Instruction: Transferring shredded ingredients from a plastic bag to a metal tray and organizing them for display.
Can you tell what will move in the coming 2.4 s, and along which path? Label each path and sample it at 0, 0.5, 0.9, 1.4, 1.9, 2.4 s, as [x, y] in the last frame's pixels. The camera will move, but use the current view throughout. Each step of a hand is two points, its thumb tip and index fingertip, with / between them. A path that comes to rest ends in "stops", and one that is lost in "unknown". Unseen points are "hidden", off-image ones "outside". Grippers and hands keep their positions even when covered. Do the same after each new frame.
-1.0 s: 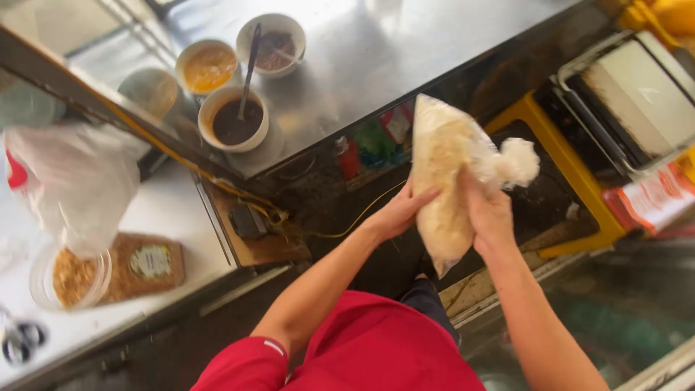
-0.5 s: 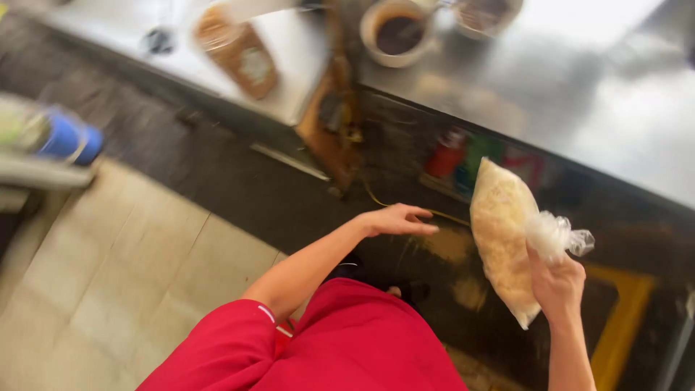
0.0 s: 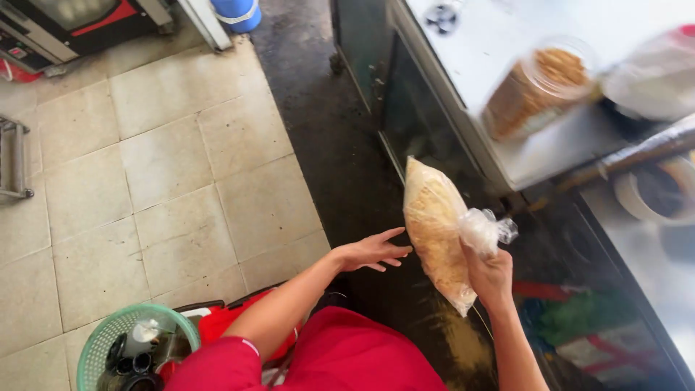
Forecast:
knotted plastic bag of shredded food: [441, 234] [258, 87] [204, 34] [226, 17] outside [244, 21]
metal-framed dark glass cabinet door: [434, 139] [434, 139] [434, 139] [434, 139] [406, 159] [360, 162]
left hand: [406, 251]/[400, 229] [257, 96]/[275, 99] [182, 25]/[210, 33] outside/[233, 18] outside/[223, 4] [242, 4]/[252, 30]
right hand: [464, 242]/[461, 240] [263, 80]/[270, 69] [278, 18]/[279, 25] [302, 32]/[311, 43] [343, 63]/[348, 74] [296, 64]/[301, 73]

